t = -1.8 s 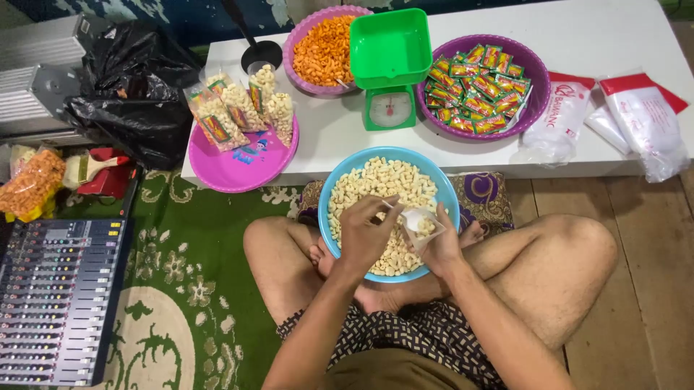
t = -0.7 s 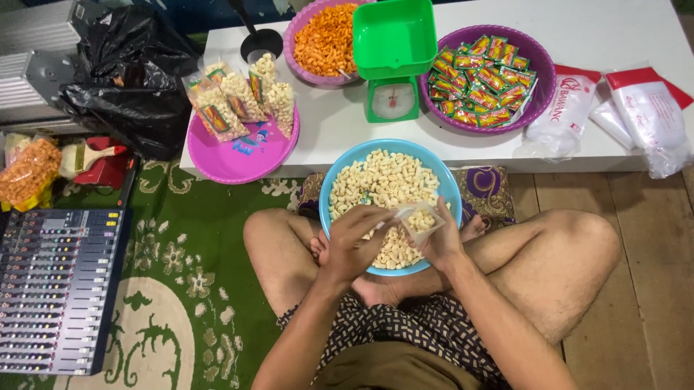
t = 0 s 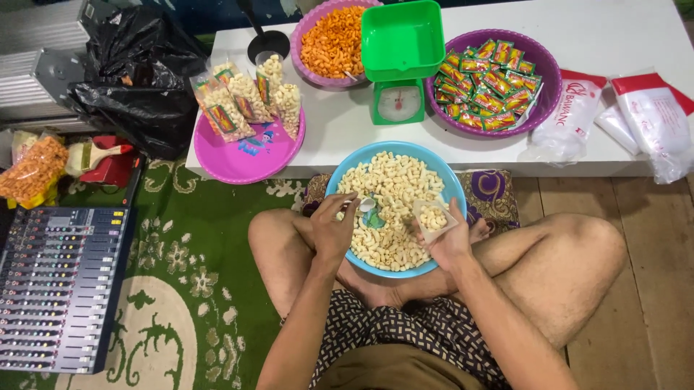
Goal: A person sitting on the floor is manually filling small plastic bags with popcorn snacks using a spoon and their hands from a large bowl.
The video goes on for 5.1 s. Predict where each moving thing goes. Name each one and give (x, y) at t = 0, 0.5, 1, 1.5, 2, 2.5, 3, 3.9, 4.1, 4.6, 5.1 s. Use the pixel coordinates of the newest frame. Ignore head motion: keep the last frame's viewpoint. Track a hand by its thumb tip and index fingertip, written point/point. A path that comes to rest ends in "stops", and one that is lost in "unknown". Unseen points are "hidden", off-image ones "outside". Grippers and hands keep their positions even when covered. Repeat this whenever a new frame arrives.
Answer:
white plastic spoon: (359, 204) (369, 201) (366, 202) (360, 210) (361, 209) (354, 210) (353, 212) (419, 225) (427, 233) (438, 239) (413, 213)
small clear plastic bag of puffed snacks: (433, 220) (435, 220) (434, 222) (433, 222) (433, 222) (433, 222) (433, 222) (429, 226) (434, 227) (438, 235) (432, 227)
left hand: (355, 198)/(356, 191) (362, 195)/(365, 188) (361, 194)/(363, 188) (349, 202)/(347, 197) (353, 204)/(350, 197) (341, 204)/(339, 198) (340, 204)/(336, 198) (428, 217)/(432, 209) (436, 225)/(444, 219) (450, 233)/(460, 225) (415, 210)/(421, 195)

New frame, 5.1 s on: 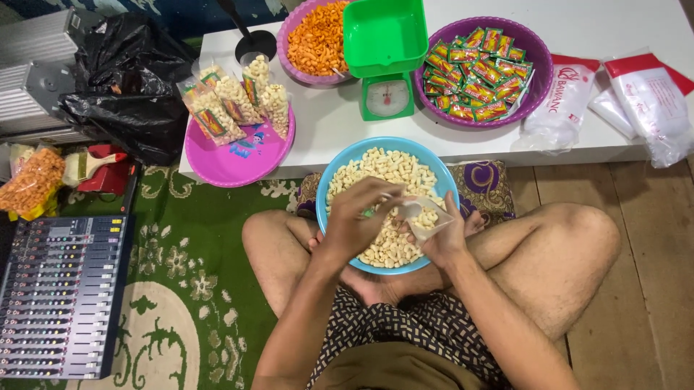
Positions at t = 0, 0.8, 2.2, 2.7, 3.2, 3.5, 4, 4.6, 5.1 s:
white plastic spoon: (399, 206) (323, 182) (338, 190) (337, 193) (340, 194) (340, 194) (341, 196) (341, 198) (387, 199)
left hand: (402, 203)/(406, 187) (327, 170)/(330, 162) (334, 185)/(335, 175) (327, 182)/(327, 176) (328, 188)/(325, 180) (324, 187)/(320, 180) (330, 188)/(328, 181) (324, 189)/(321, 182) (379, 191)/(374, 182)

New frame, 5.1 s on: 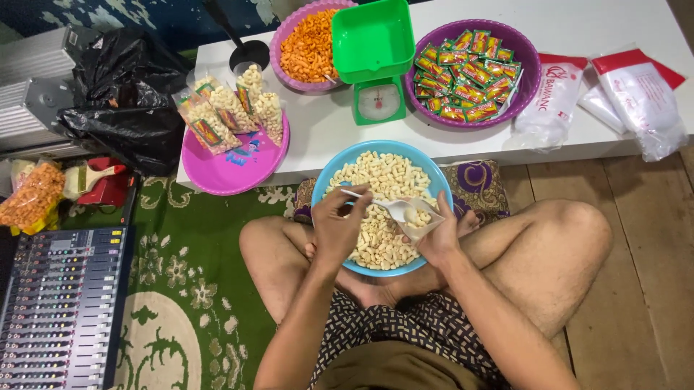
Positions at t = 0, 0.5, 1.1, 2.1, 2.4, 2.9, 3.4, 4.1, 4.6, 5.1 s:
white plastic spoon: (380, 203) (400, 214) (362, 204) (321, 192) (323, 198) (321, 199) (324, 196) (394, 213) (397, 216) (320, 194)
left hand: (371, 194)/(366, 185) (404, 216)/(409, 204) (354, 203)/(357, 192) (326, 180)/(327, 179) (315, 189)/(315, 183) (311, 190)/(308, 182) (308, 187)/(304, 177) (400, 206)/(402, 192) (401, 212)/(407, 199) (316, 185)/(314, 174)

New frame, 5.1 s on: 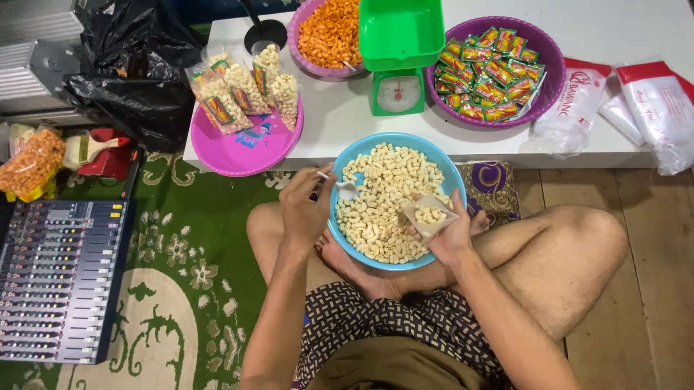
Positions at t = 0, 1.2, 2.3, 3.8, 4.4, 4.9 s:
white plastic spoon: (338, 184) (335, 191) (332, 188) (333, 198) stops
small clear plastic bag of puffed snacks: (429, 217) (429, 215) (430, 215) (434, 213) (395, 200) (397, 205)
left hand: (334, 175)/(334, 163) (324, 183)/(321, 175) (313, 183)/(307, 174) (330, 192)/(279, 184) (407, 220)/(396, 193) (399, 216)/(393, 189)
right hand: (459, 184)/(416, 195) (462, 183)/(418, 194) (461, 185)/(418, 194) (465, 185)/(418, 195) (448, 180)/(416, 182) (409, 203)/(414, 200)

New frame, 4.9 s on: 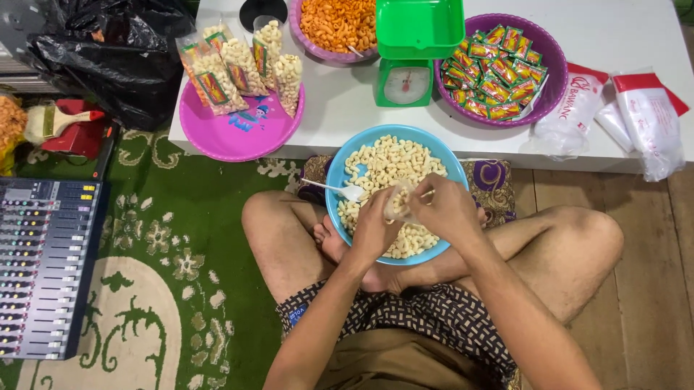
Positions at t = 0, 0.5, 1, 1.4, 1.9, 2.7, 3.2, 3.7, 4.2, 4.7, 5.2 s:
small clear plastic bag of puffed snacks: (401, 204) (409, 206) (404, 204) (405, 207) (407, 217) (395, 201) (403, 204) (404, 208) (405, 208) (410, 212) (410, 211)
left hand: (402, 215)/(398, 187) (407, 214)/(408, 200) (408, 227)/(402, 207) (406, 224)/(405, 200) (408, 231)/(407, 208) (361, 186)/(387, 188) (366, 186)/(382, 184) (370, 186)/(383, 182) (379, 195)/(409, 200) (395, 194)/(411, 201) (400, 190)/(398, 199)
right hand: (416, 202)/(419, 199) (434, 203)/(438, 200) (428, 218)/(424, 221) (430, 219)/(424, 215) (424, 203)/(423, 206) (426, 218)/(406, 200) (424, 209)/(432, 210) (427, 209)/(432, 210) (423, 199)/(427, 189) (420, 204)/(414, 182) (430, 198)/(437, 196)

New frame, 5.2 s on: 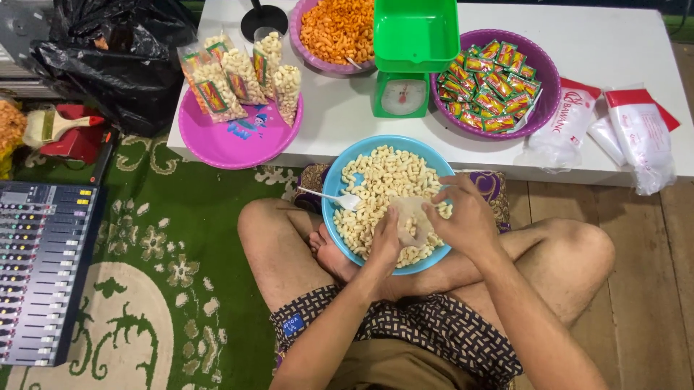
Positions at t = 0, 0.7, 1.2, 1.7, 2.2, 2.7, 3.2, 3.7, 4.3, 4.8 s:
small clear plastic bag of puffed snacks: (410, 220) (404, 214) (402, 210) (399, 218) (406, 222) (408, 220) (400, 216) (398, 211) (409, 227) (414, 228)
left hand: (401, 199)/(397, 208) (382, 200)/(370, 200) (380, 200)/(369, 201) (382, 205)/(370, 202) (385, 205)/(392, 203) (381, 201)/(382, 202) (374, 198)/(375, 199) (367, 198)/(384, 201) (372, 199)/(405, 202) (373, 199)/(396, 189)
right hand: (429, 207)/(436, 206) (426, 218)/(432, 226) (406, 229)/(416, 224) (409, 216)/(411, 216) (412, 208)/(408, 201) (424, 214)/(428, 214) (422, 221)/(429, 225) (420, 230)/(417, 227) (425, 201)/(419, 212) (436, 195)/(407, 208)

